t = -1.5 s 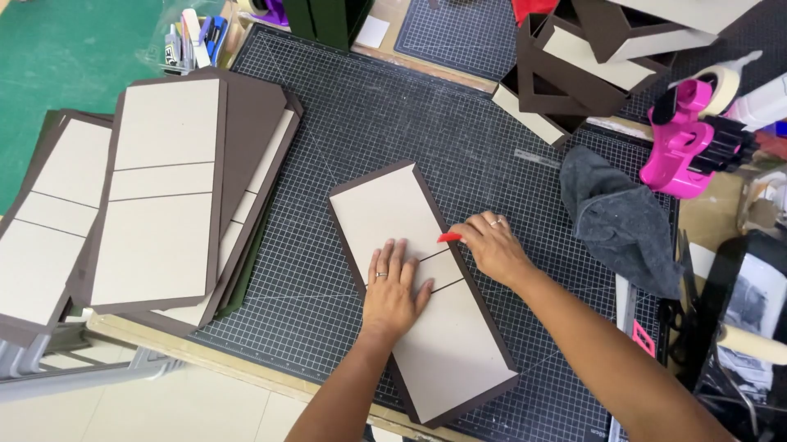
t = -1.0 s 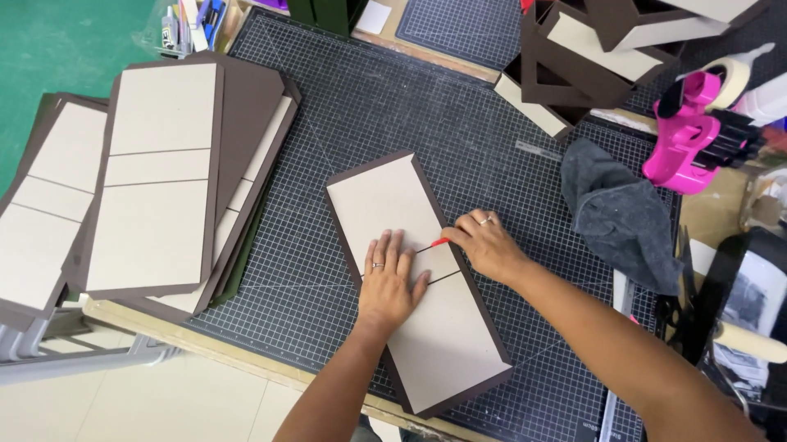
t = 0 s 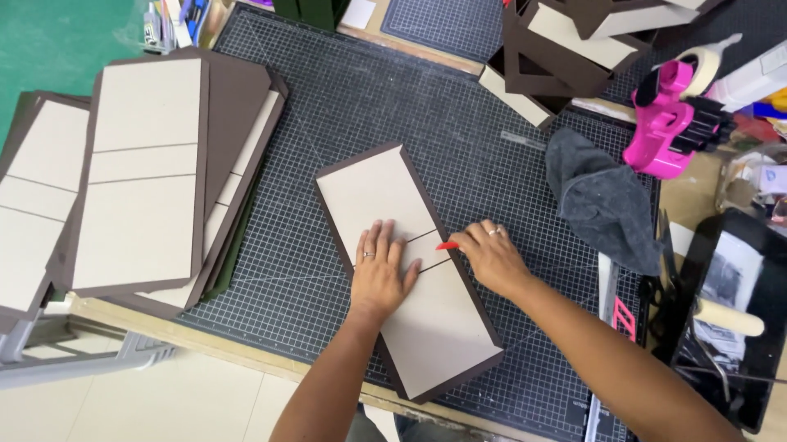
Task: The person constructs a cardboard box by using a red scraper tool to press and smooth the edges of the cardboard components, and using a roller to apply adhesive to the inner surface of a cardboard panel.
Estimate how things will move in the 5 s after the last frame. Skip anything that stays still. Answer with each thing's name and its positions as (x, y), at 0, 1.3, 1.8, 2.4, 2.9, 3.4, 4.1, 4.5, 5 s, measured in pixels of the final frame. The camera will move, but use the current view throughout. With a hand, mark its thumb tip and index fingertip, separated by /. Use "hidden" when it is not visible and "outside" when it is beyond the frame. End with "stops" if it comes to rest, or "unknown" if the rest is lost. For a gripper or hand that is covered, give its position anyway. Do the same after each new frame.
red scraper: (448, 246) (456, 346) (462, 351) (471, 357) (485, 332) (491, 353) (434, 216) (402, 149) (441, 237)
right hand: (462, 247)/(453, 240) (487, 339)/(457, 335) (484, 348)/(462, 346) (514, 362)/(473, 349) (508, 338)/(490, 326) (509, 357)/(498, 347) (451, 217)/(441, 210) (417, 151)/(410, 144) (464, 234)/(447, 230)

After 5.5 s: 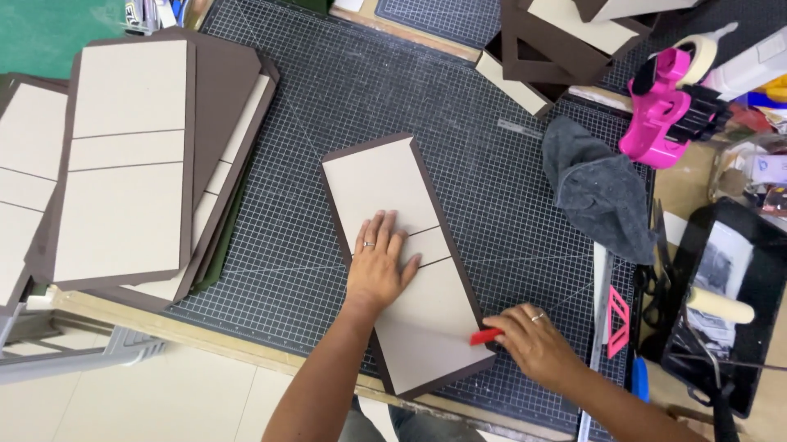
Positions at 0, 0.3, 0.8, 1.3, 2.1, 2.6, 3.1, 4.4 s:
red scraper: (486, 335) (468, 275) (452, 256) (447, 236) (434, 198) (416, 159) (478, 329) (582, 246)
left hand: (420, 256)/(404, 231) (422, 257)/(404, 236) (420, 257)/(405, 235) (421, 259)/(404, 236) (420, 258)/(403, 237) (420, 257)/(404, 235) (421, 258)/(403, 235) (395, 302)/(382, 282)
right hand: (500, 338)/(487, 322) (479, 277)/(469, 265) (465, 253)/(456, 247) (457, 234)/(450, 230) (449, 201)/(443, 196) (430, 166)/(427, 160) (493, 328)/(479, 320) (560, 231)/(581, 201)

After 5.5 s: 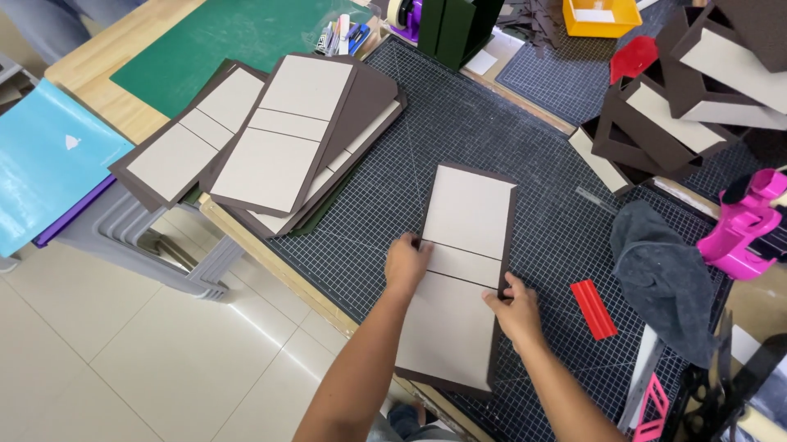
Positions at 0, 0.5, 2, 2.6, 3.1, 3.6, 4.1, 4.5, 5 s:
brown-edged cardboard panel: (460, 268) (465, 246) (518, 309) (520, 297) (521, 295) (542, 314) (538, 302) (534, 304) (530, 302)
glue roller with black handle: (779, 437) (779, 437) (779, 437) (779, 437) (779, 437) (779, 437) (779, 438) outside outside
left hand: (430, 245)/(414, 240) (471, 211)/(477, 200) (550, 323)/(523, 296) (553, 279)/(527, 268) (553, 238)/(531, 228) (567, 332)/(559, 310) (559, 329)/(552, 312) (557, 334)/(545, 316) (550, 336)/(540, 316)
right hand: (486, 297)/(508, 278) (546, 289)/(560, 256) (555, 349)/(553, 359) (521, 358)/(559, 307) (539, 372)/(576, 321) outside outside outside outside

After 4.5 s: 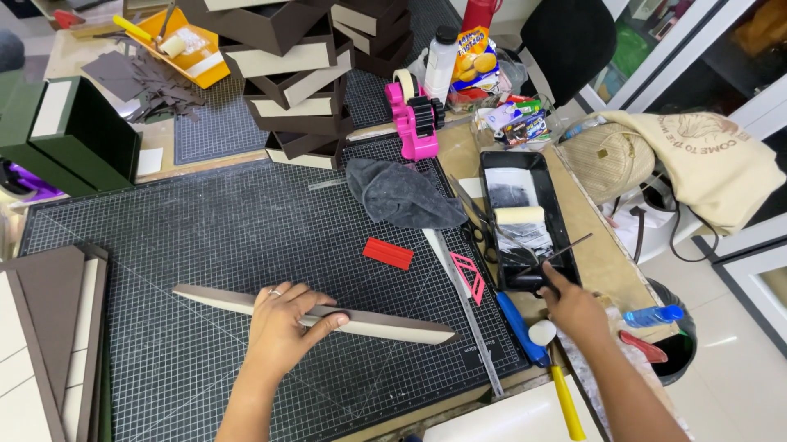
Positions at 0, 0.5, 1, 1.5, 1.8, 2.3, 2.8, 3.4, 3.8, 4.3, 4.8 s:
glue roller with black handle: (519, 215) (510, 187) (510, 171) (515, 179) (519, 224) (518, 227) (519, 221) (515, 183) (390, 311) (395, 309) (424, 304)
left hand: (345, 319)/(336, 312) (344, 325)/(333, 316) (344, 326)/(333, 317) (343, 329)/(332, 320) (344, 320)/(333, 313) (345, 319)/(335, 313) (348, 320)/(332, 315) (340, 309)/(331, 311) (333, 292)/(325, 305) (340, 318)/(332, 308) (340, 319)/(332, 312)
right hand: (543, 289)/(548, 264) (530, 241)/(528, 220) (528, 223)/(529, 206) (557, 236)/(552, 219) (564, 271)/(556, 254) (564, 271)/(559, 254) (564, 263)/(557, 249) (573, 256)/(566, 228) (560, 336)/(516, 318) (546, 330)/(505, 308) (581, 329)/(537, 302)

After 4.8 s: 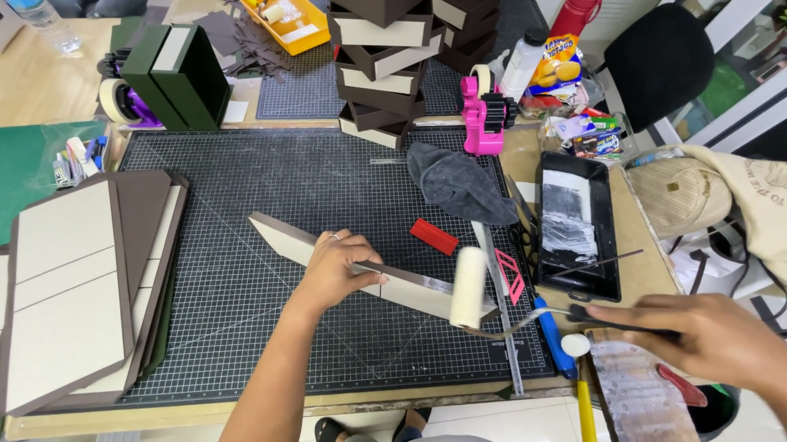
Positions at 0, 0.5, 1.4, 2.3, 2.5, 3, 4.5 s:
brown-edged cardboard panel: (374, 279) (372, 278) (363, 275) (362, 274) (362, 274) (361, 275) (353, 269)
glue roller with black handle: (467, 287) (419, 280) (446, 275) (442, 260) (401, 243) (414, 238) (298, 248)
left hand: (388, 280)/(382, 271) (384, 282)/(379, 270) (335, 260)/(326, 252) (334, 259)/(329, 249) (334, 259)/(329, 251) (333, 261)/(327, 252) (270, 237)/(262, 228)
right hand: (627, 341)/(587, 305) (563, 329)/(530, 301) (598, 340)/(563, 299) (589, 317)/(556, 280) (543, 302)/(508, 269) (545, 298)/(516, 261) (427, 292)/(397, 264)

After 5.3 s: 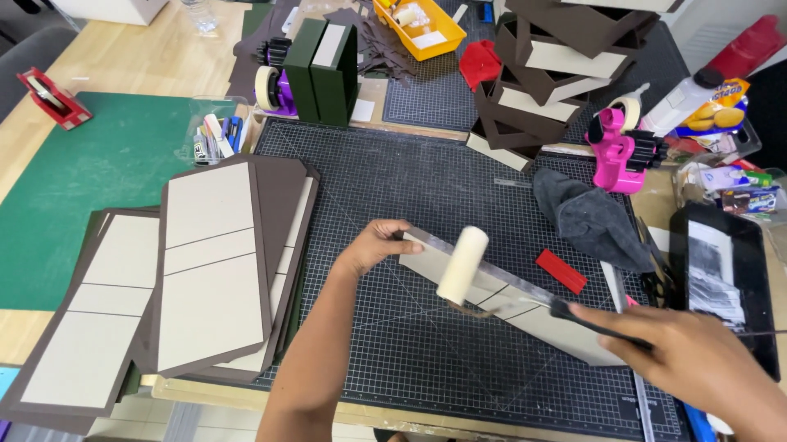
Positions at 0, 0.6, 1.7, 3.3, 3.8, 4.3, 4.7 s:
brown-edged cardboard panel: (502, 296) (488, 295) (518, 312) (540, 299) (694, 323) outside (617, 252)
glue roller with black handle: (462, 265) (406, 241) (512, 287) (742, 290) stops
left hand: (419, 251)/(424, 237) (418, 256)/(424, 237) (421, 250)/(422, 243) (421, 234)/(417, 224) (574, 225)/(527, 207) (575, 225)/(560, 233) outside/(664, 298)
right hand: (607, 345)/(570, 304) (532, 313)/(506, 280) (675, 380)/(640, 334) (642, 363)/(638, 350) unknown

